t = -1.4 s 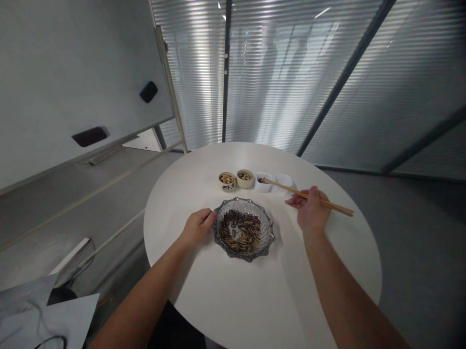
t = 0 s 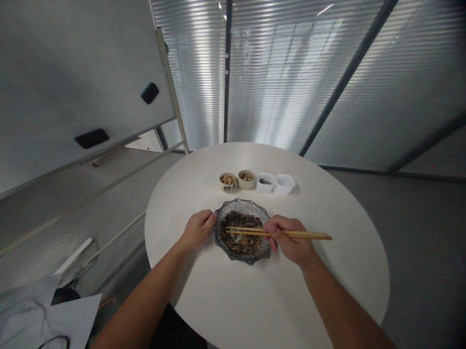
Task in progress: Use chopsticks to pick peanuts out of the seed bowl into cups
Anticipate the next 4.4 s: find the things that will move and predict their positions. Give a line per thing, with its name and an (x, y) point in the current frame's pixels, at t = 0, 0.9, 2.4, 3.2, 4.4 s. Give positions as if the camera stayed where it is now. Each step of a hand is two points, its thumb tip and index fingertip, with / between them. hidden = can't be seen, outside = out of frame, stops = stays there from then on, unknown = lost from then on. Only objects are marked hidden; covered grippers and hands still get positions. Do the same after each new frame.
pair of wooden chopsticks: (279, 233) (281, 227) (302, 219) (275, 230) (271, 231)
right hand: (267, 224)/(266, 237) (275, 213)/(270, 227) (295, 208)/(289, 214) (262, 225)/(264, 236) (258, 224)/(259, 232)

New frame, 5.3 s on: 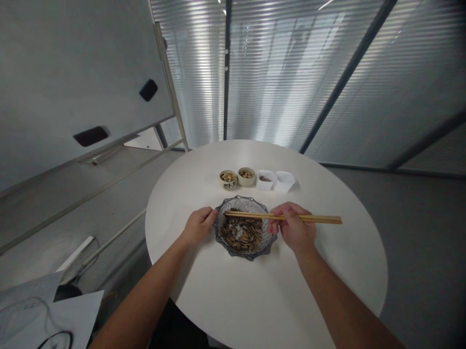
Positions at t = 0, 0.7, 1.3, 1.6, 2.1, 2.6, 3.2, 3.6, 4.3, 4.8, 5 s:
pair of wooden chopsticks: (284, 217) (310, 195) (288, 217) (277, 223) (273, 224) (289, 209) (308, 197) (296, 207) (275, 226) stops
right hand: (282, 204)/(275, 215) (314, 182)/(305, 190) (280, 207)/(276, 214) (267, 217)/(265, 225) (262, 215)/(260, 226) (287, 197)/(280, 206) (308, 184)/(301, 190) (294, 196)/(288, 203) (265, 220)/(265, 229) (268, 217)/(265, 224) (266, 216)/(263, 224)

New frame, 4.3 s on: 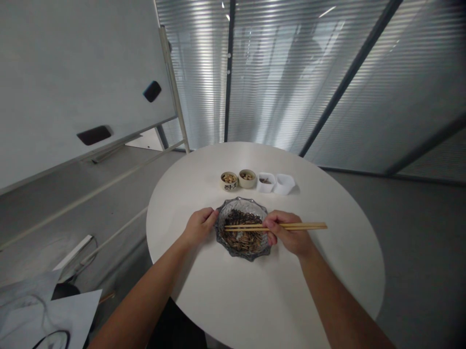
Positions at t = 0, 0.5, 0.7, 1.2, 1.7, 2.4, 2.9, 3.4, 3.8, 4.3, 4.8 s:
pair of wooden chopsticks: (276, 227) (275, 225) (274, 225) (276, 224) (276, 224) (277, 223) (295, 209) (309, 198) (314, 205) (303, 223) (288, 227)
right hand: (266, 221)/(266, 230) (269, 218)/(266, 225) (267, 217)/(264, 225) (268, 215)/(268, 225) (267, 214)/(268, 225) (270, 209)/(266, 223) (299, 196)/(293, 206) (309, 186)/(302, 193) (312, 194)/(307, 200) (291, 220)/(289, 221) (274, 226)/(274, 228)

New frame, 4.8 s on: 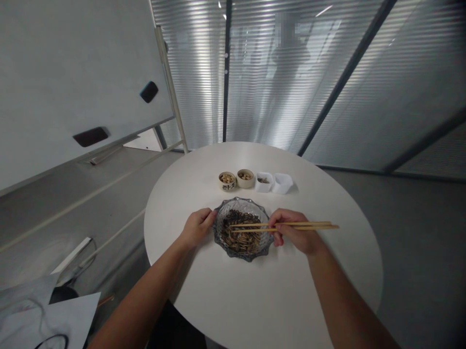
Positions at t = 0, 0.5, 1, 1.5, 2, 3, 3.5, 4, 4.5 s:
pair of wooden chopsticks: (285, 227) (281, 228) (279, 230) (285, 221) (307, 201) (307, 210) (282, 220) stops
right hand: (271, 226)/(271, 228) (267, 224)/(268, 231) (266, 224)/(268, 235) (281, 209)/(277, 220) (309, 190)/(303, 196) (301, 204)/(292, 203) (281, 208)/(272, 216) (279, 204)/(273, 217) (282, 205)/(276, 218)

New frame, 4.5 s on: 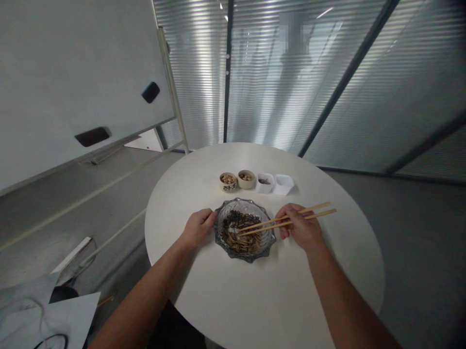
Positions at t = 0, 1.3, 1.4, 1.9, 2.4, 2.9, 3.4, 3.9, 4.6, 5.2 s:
pair of wooden chopsticks: (286, 220) (318, 200) (314, 199) (315, 201) (296, 220) (292, 221) (296, 215) (315, 200) (307, 207) (297, 223)
right hand: (284, 206)/(278, 219) (337, 191)/(318, 198) (333, 189)/(314, 196) (325, 190)/(310, 197) (295, 210)/(286, 219) (287, 210)/(281, 220) (302, 200)/(294, 212) (329, 190)/(313, 196) (315, 196)/(300, 203) (297, 210)/(290, 221)

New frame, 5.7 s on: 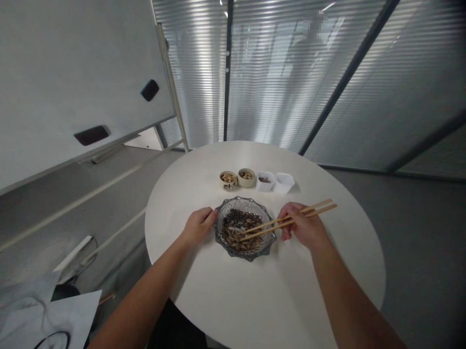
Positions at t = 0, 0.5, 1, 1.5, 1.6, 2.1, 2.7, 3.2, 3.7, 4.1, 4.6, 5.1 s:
pair of wooden chopsticks: (288, 219) (283, 220) (286, 217) (289, 220) (288, 220) (288, 219) (285, 219) (314, 200) (315, 197) (300, 215) (289, 220) (290, 217)
right hand: (284, 205)/(281, 219) (282, 203)/(278, 218) (286, 199)/(282, 215) (286, 203)/(282, 218) (285, 205)/(280, 219) (283, 206)/(278, 218) (282, 203)/(278, 218) (331, 188)/(314, 199) (324, 186)/(309, 192) (300, 203)/(293, 211) (284, 208)/(281, 219) (286, 201)/(282, 216)

